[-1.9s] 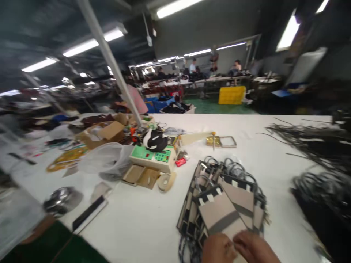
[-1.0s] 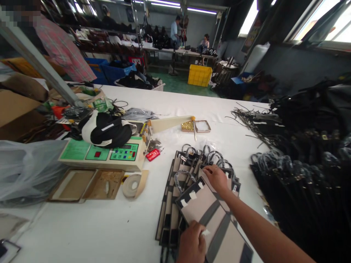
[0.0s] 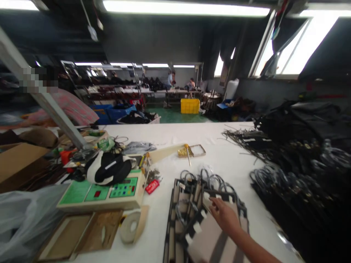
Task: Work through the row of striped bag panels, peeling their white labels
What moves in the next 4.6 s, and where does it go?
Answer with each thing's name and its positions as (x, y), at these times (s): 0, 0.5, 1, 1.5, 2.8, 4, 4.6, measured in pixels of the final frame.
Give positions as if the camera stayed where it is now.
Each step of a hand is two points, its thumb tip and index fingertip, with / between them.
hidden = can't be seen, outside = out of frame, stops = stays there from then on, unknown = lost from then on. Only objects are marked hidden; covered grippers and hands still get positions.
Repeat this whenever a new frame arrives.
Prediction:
striped bag panel: (214, 241) outside outside outside outside stops
striped bag panel: (231, 209) (231, 209) (270, 251) outside hidden hidden hidden
left hand: (202, 249)/(206, 256) outside outside outside outside (230, 256)/(234, 254) (205, 250)/(198, 250)
right hand: (211, 210)/(208, 201) (225, 228)/(227, 227) (240, 216)/(239, 217) (323, 238)/(300, 221) outside (248, 210)/(246, 209) (250, 211)/(248, 208)

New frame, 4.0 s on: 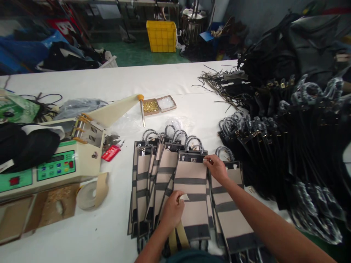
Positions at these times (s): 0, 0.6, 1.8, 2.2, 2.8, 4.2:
long beige tape strip: (180, 232) outside hidden hidden hidden (145, 239)
left hand: (183, 201)/(187, 197) (150, 217)/(145, 215) unknown

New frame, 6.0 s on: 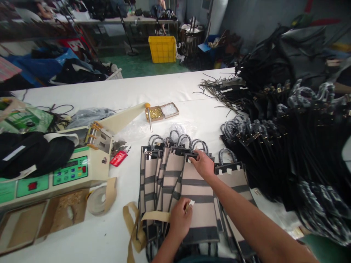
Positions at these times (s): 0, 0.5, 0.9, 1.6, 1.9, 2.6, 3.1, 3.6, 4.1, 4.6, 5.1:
long beige tape strip: (152, 216) (159, 214) (160, 213) (163, 207) (161, 206) (173, 210) (171, 213) (170, 203) (190, 226) (159, 216) (160, 218)
left hand: (190, 205)/(192, 205) (197, 210)/(197, 208) (198, 207)/(195, 203) (200, 198)/(195, 183) (199, 195)/(198, 195) (177, 177)/(175, 180) (175, 182)/(172, 185) (170, 192)/(166, 195) (192, 201)/(187, 194) (195, 203)/(191, 189) (191, 193)/(192, 196)
right hand: (192, 158)/(195, 152) (181, 165)/(184, 164) (177, 169)/(175, 162) (203, 194)/(199, 193) (202, 192)/(200, 194) (209, 158)/(208, 158) (209, 158)/(207, 158) (208, 156)/(209, 152) (213, 168)/(211, 164) (199, 199)/(194, 194) (197, 191)/(197, 193)

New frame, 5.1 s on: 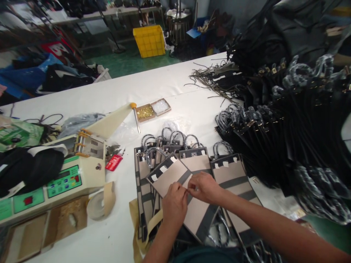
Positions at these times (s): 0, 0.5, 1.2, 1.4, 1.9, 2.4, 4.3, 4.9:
long beige tape strip: (154, 221) (156, 217) (187, 214) (186, 219) (154, 221) (154, 222) (176, 210) (192, 239)
striped bag panel: (185, 196) (185, 196) (185, 196) (185, 196) (185, 196) (185, 196) (198, 206) (261, 210)
striped bag panel: (199, 165) (199, 165) (199, 165) (199, 165) (199, 165) (199, 165) (223, 215) (230, 207)
left hand: (184, 192)/(186, 195) (186, 191)/(187, 191) (187, 192)/(187, 188) (189, 192)/(189, 197) (187, 196)/(189, 200) (186, 196)/(187, 201) (175, 182)/(169, 181) (194, 212)/(192, 207)
right hand: (191, 189)/(191, 191) (194, 153)/(194, 155) (198, 154)/(197, 151) (192, 173)/(190, 170) (193, 192)/(193, 195) (185, 155)/(184, 157) (208, 180)/(206, 166) (266, 185)/(263, 174)

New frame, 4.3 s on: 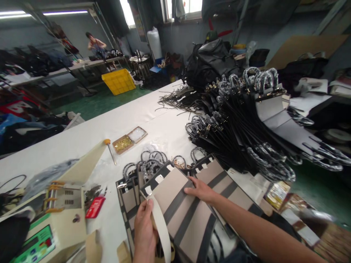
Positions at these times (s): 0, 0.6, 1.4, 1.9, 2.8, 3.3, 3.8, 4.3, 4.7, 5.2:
long beige tape strip: (161, 228) (180, 250) (148, 262) (151, 253) outside outside outside (149, 259) outside outside
striped bag panel: (182, 216) (239, 198) (216, 200) stops
striped bag panel: (208, 216) (220, 207) (215, 211) stops
left hand: (154, 200)/(152, 202) (175, 221)/(177, 218) (183, 206)/(184, 209) (180, 202)/(184, 206) (173, 205)/(176, 206) (176, 209)/(175, 200) (177, 211)/(178, 215) (178, 209)/(180, 214) (175, 215)/(176, 208) (175, 212)/(172, 203)
right hand: (184, 187)/(182, 175) (234, 173)/(232, 165) (183, 202)/(180, 202) (187, 196)/(187, 199) (190, 175)/(191, 174) (190, 175)/(189, 175) unknown

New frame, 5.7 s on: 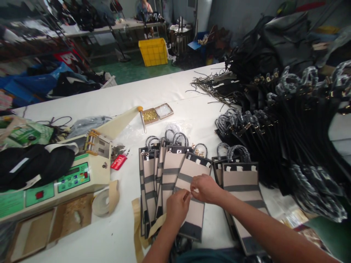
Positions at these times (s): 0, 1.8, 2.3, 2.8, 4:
long beige tape strip: (156, 224) hidden hidden (159, 258) (187, 210)

